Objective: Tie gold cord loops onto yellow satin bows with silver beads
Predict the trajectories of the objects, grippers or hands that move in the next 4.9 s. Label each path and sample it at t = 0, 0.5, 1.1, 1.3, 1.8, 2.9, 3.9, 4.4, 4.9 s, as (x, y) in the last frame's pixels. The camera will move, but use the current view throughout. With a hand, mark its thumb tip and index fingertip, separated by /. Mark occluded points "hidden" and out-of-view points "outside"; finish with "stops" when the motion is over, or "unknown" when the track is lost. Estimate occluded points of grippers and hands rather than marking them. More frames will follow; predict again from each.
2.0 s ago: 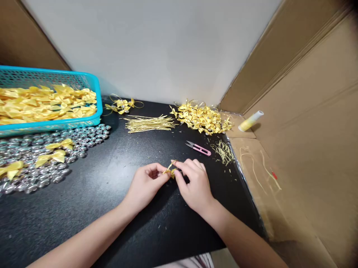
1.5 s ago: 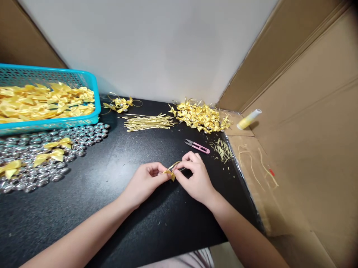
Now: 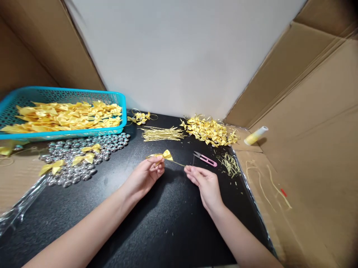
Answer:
yellow satin bow with gold cord and silver bead: (166, 156) (170, 159) (170, 162) (178, 178) (179, 171) (180, 174) (181, 175) stops
left hand: (164, 158)/(159, 160) (168, 160)/(165, 160) (169, 164)/(165, 163) (178, 177)/(174, 180) (178, 174)/(174, 172) (180, 175)/(176, 177) (180, 179)/(175, 179) (180, 177)/(175, 179) (182, 177)/(176, 182)
right hand: (191, 167)/(188, 168) (197, 161)/(200, 163) (188, 170)/(189, 171) (189, 165)/(191, 167) (197, 173)/(195, 176) (188, 180)/(185, 182) (188, 179)/(184, 183) stops

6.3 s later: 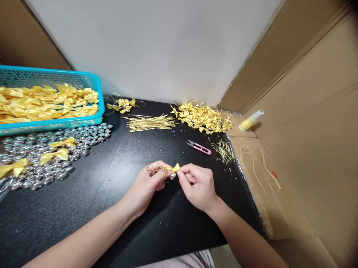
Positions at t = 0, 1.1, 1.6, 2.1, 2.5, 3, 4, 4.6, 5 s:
right hand: (181, 172)/(178, 179) (183, 172)/(178, 178) (182, 172)/(177, 177) (180, 173)/(176, 179) (180, 168)/(175, 171) (178, 170)/(176, 175) (177, 171)/(177, 170) (179, 167)/(178, 173) (178, 169)/(177, 175)

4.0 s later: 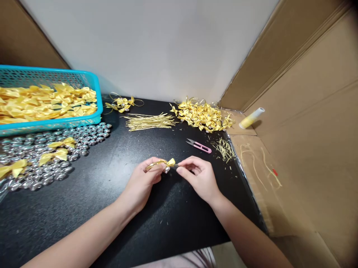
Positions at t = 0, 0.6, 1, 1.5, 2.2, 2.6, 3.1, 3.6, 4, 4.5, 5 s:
left hand: (168, 165)/(164, 170) (171, 167)/(166, 172) (173, 169)/(169, 173) (171, 166)/(169, 171) (175, 168)/(172, 173) (168, 164)/(166, 168) (169, 163)/(166, 168) (171, 162)/(168, 165) (174, 167)/(169, 170) (171, 164)/(166, 169) (170, 168)/(166, 171)
right hand: (177, 170)/(177, 169) (179, 166)/(178, 172) (178, 168)/(177, 174) (182, 168)/(180, 165) (179, 170)/(171, 173) (202, 172)/(200, 177) (208, 159)/(202, 158) (217, 159)/(209, 157) (219, 148)/(214, 147) (203, 158)/(201, 172) (176, 171)/(194, 177)

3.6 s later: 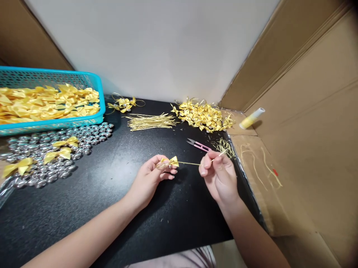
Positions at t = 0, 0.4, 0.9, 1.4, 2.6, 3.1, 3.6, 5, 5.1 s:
yellow satin bow with gold cord and silver bead: (172, 162) (175, 168) (172, 166) (172, 167) (172, 167) (177, 168) (175, 173) (176, 164) (176, 164)
left hand: (172, 162)/(168, 164) (174, 166)/(170, 169) (172, 163)/(166, 168) (171, 167)/(166, 170) (172, 165)/(170, 171) (172, 171)/(175, 172) (177, 173)/(174, 178) (175, 166)/(174, 168) (175, 166)/(173, 168)
right hand: (216, 158)/(209, 156) (219, 148)/(214, 146) (203, 157)/(201, 172) (176, 171)/(194, 177) (179, 163)/(194, 166) (179, 165)/(198, 166) (176, 169)/(195, 168) (181, 170)/(182, 181) (181, 170)/(183, 182)

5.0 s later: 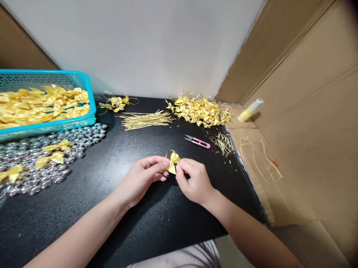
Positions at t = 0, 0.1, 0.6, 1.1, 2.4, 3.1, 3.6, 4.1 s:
right hand: (179, 167)/(181, 179) (179, 168)/(182, 179) (179, 168)/(183, 179) (180, 166)/(182, 179) (175, 165)/(176, 179) (180, 164)/(176, 170) stops

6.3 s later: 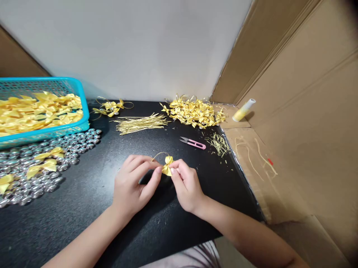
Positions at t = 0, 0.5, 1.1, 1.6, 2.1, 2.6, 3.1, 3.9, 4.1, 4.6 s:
yellow satin bow with gold cord and silver bead: (167, 166) (166, 170) (165, 176) (165, 174) (165, 173) (165, 172) (167, 167) (166, 164) stops
left hand: (158, 168)/(161, 171) (158, 168)/(165, 167) (158, 172)/(162, 174) (158, 169)/(160, 171) (160, 169)/(159, 173) (160, 170)/(158, 174) (140, 161)/(134, 161) (166, 169)/(165, 177) stops
right hand: (172, 170)/(169, 175) (171, 174)/(167, 178) (170, 177)/(167, 182) (170, 177)/(166, 181) (170, 177)/(166, 180) (171, 175)/(166, 178) (174, 174)/(169, 173) (173, 171)/(168, 175) (172, 169)/(168, 170) (171, 168)/(166, 170)

